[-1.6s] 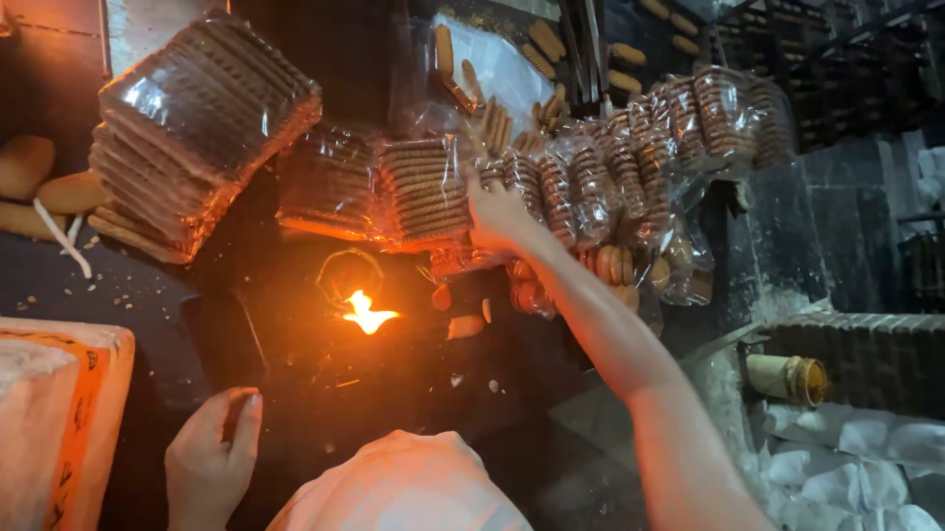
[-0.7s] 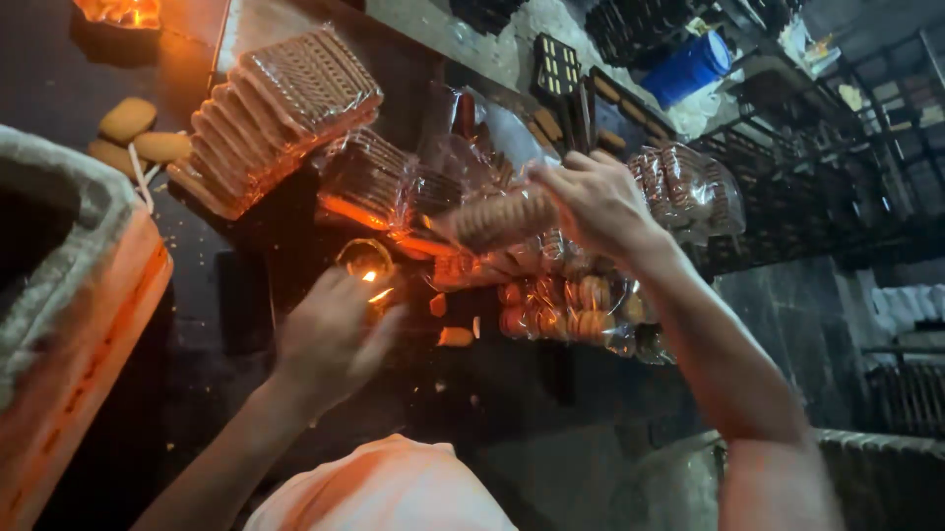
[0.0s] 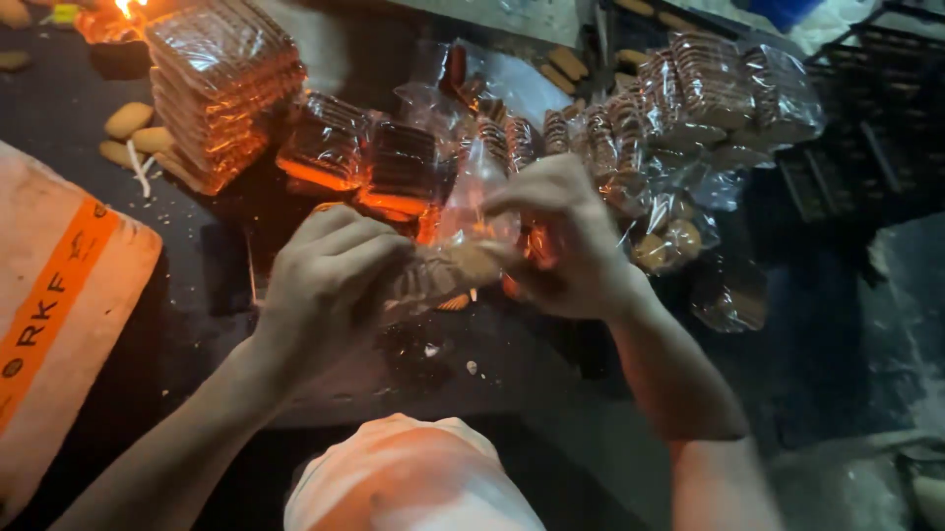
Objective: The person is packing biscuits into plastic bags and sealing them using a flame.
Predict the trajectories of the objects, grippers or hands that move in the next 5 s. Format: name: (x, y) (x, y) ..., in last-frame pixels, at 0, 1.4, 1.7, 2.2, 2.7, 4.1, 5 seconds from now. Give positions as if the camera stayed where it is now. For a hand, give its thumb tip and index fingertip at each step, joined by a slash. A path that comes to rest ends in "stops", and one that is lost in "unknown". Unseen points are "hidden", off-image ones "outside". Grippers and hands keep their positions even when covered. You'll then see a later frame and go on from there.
clear bag of ridged biscuits: (436, 276) (346, 210) (342, 200) (356, 209) (366, 235) (367, 322) (350, 313)
left hand: (405, 270)/(406, 252) (269, 180)/(261, 163) (269, 166)/(262, 151) (309, 186)/(307, 163) (350, 213)/(347, 188) (334, 308)/(324, 305) (308, 299)/(298, 310)
right hand: (471, 259)/(471, 215) (487, 224)/(496, 199) (509, 206)/(533, 146) (454, 230)/(453, 178) (402, 278)/(385, 210) (393, 288)/(403, 283) (384, 267)/(390, 261)

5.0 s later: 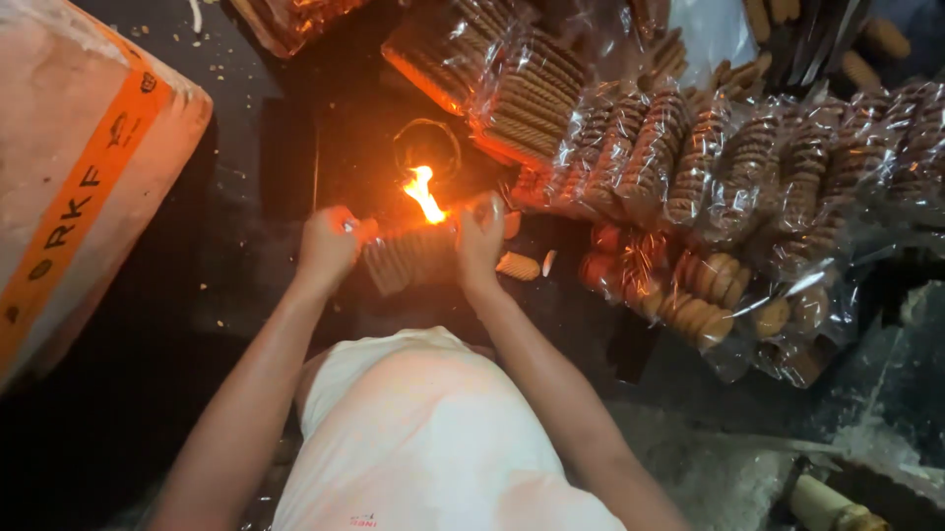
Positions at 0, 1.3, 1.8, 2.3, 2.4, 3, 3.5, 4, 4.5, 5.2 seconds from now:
clear bag of ridged biscuits: (413, 257) (488, 254) (487, 286) (442, 352) (438, 336) (458, 327) (439, 337) (435, 343) (449, 337) (427, 318)
left hand: (370, 224)/(356, 230) (468, 284)/(479, 224) (445, 291)/(454, 257) (453, 342)/(464, 311) (440, 341)/(450, 309) (424, 318)/(437, 309) (439, 305)/(427, 310) (438, 341)/(436, 329) (448, 336)/(444, 330) (438, 284)/(439, 281)
right hand: (464, 212)/(473, 209) (530, 226)/(539, 232) (549, 286)/(562, 297) (432, 331)/(441, 316) (437, 348)/(438, 318) (506, 324)/(512, 306) (449, 368)/(437, 355) (457, 335)/(444, 325) (476, 308)/(472, 306) (443, 288)/(446, 287)

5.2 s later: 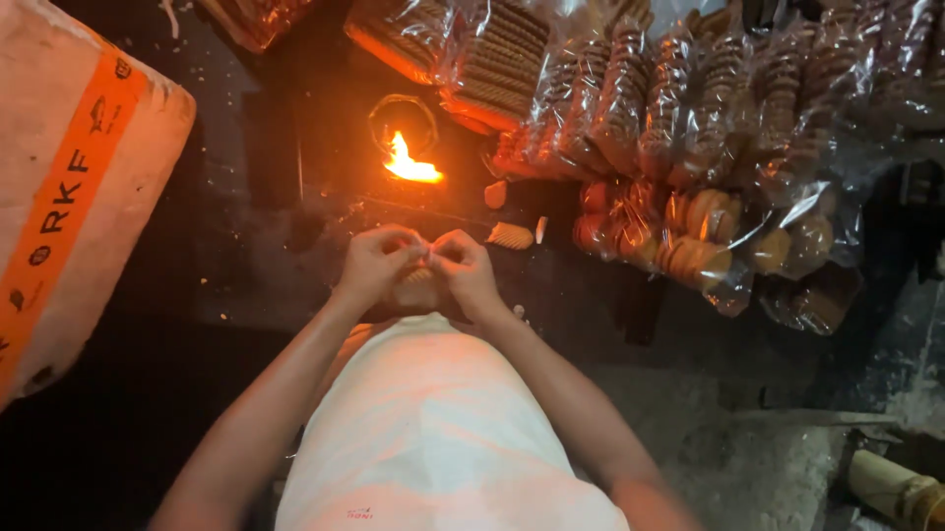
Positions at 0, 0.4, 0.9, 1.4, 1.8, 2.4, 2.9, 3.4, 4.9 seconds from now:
clear bag of ridged biscuits: (415, 288) (412, 262) (407, 251) (419, 305) (404, 306) (431, 277) (426, 247) (435, 286) (754, 334)
left hand: (421, 251)/(423, 249) (413, 207)/(408, 211) (397, 190)/(387, 202) (414, 291)/(397, 285) (408, 286)/(402, 266) (413, 301)/(429, 282) (398, 197)/(415, 210) (414, 246)/(429, 242) (566, 379)/(539, 351)
right hand: (429, 258)/(432, 257) (425, 208)/(433, 207) (419, 195)/(429, 193) (427, 305)/(433, 288) (429, 288)/(424, 289) (453, 271)/(446, 257) (449, 244)/(435, 237) (443, 284)/(461, 252) (741, 335)/(762, 351)

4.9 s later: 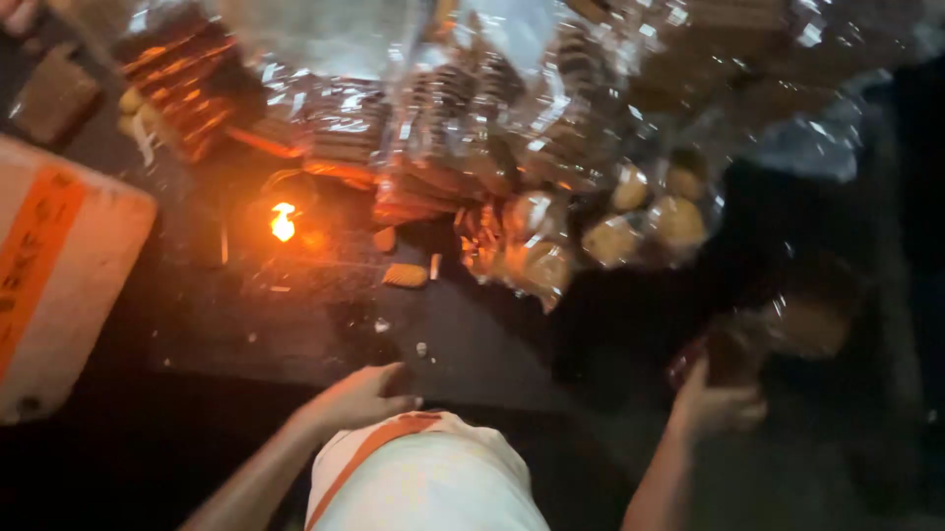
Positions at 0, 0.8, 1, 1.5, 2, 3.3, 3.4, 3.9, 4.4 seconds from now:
clear bag of ridged biscuits: (579, 89) (579, 89) (579, 89) (579, 89) (579, 89) (579, 89) (579, 89) (574, 118) (579, 117)
left hand: (414, 394)/(405, 371) (187, 261)/(219, 242) (184, 243)/(232, 212) (315, 297)/(344, 250) (492, 242)/(484, 193) (567, 92)/(550, 37) (556, 93)/(532, 66) (526, 185)/(510, 171) (520, 177)/(521, 177)
right hand: (696, 354)/(737, 375) (604, 408)/(640, 436) (584, 409)/(623, 435) (683, 352)/(712, 360) (730, 272)/(748, 265) (601, 205)/(620, 166) (596, 209)/(619, 162) (598, 204)/(608, 174) (606, 191)/(614, 178)

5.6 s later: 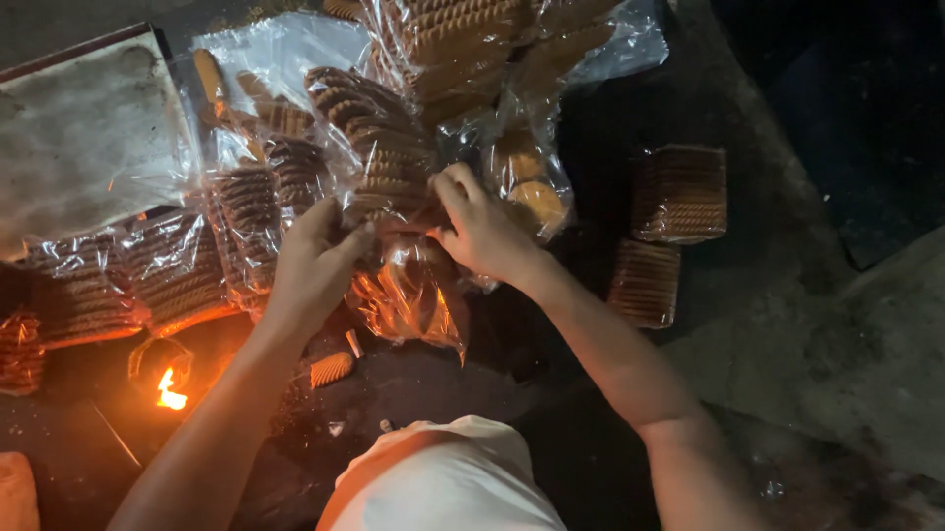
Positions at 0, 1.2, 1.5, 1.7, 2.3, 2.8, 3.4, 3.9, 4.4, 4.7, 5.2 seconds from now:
clear bag of ridged biscuits: (380, 155) (345, 191) (328, 214) (318, 249) (289, 301) (286, 294) (300, 317) (335, 365) (366, 412) (379, 390) (379, 405)
left hand: (371, 229)/(369, 221) (276, 84)/(260, 88) (209, 117)/(162, 81) (172, 179)/(180, 154) (87, 292)/(110, 272) (66, 280)/(80, 257) (128, 280)/(147, 261) (199, 306)/(210, 285) (251, 352)/(258, 337) (305, 363)/(317, 349) (295, 393)/(292, 342)
right hand: (437, 235)/(435, 185) (377, 213)/(405, 160) (386, 237)/(382, 204) (380, 289)/(367, 251) (371, 333)/(381, 290) (383, 306)/(382, 299) (443, 310)/(457, 295) (279, 476)/(228, 375) (316, 530)/(286, 476) (323, 437)/(299, 371) (397, 373)/(381, 368)

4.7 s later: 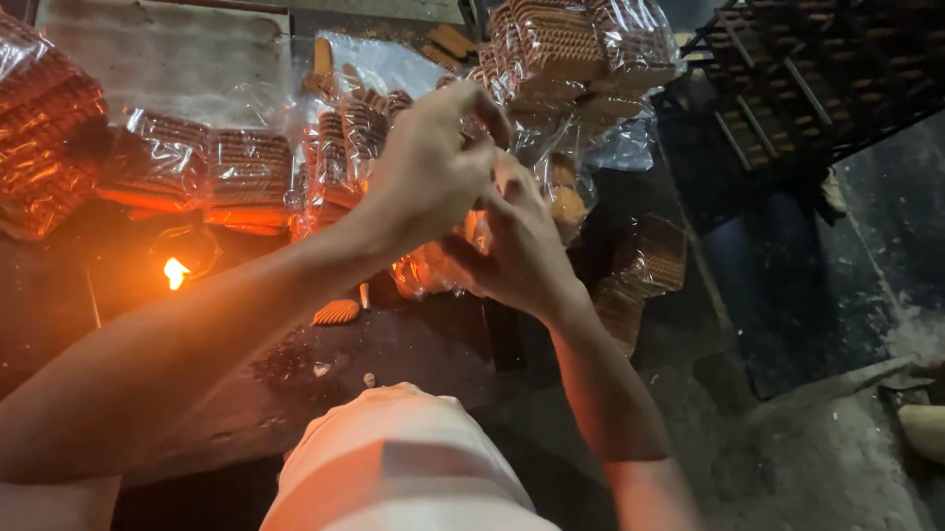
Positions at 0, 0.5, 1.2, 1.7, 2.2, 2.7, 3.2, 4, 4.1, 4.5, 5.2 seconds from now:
clear bag of ridged biscuits: (470, 236) (419, 295) (325, 396) (334, 414) (320, 365) (308, 360) (309, 356) (327, 301) (328, 299) (342, 314) (252, 393)
left hand: (488, 143)/(500, 135) (384, 240)/(383, 213) (270, 362)/(277, 374) (281, 386)/(296, 397) (265, 357)/(273, 357) (266, 372)/(256, 369) (265, 368)/(255, 369) (309, 310)/(297, 294) (308, 305)/(297, 292) (313, 300)/(300, 286) (218, 357)/(219, 360)
right hand: (438, 237)/(449, 176) (471, 243)/(456, 240) (355, 327)/(345, 340) (361, 355)/(355, 364) (344, 327)/(337, 334) (351, 344)/(337, 346) (360, 339)/(350, 336) (347, 280)/(328, 270) (357, 276)/(337, 261) (375, 273)/(366, 256) (274, 332)/(273, 325)

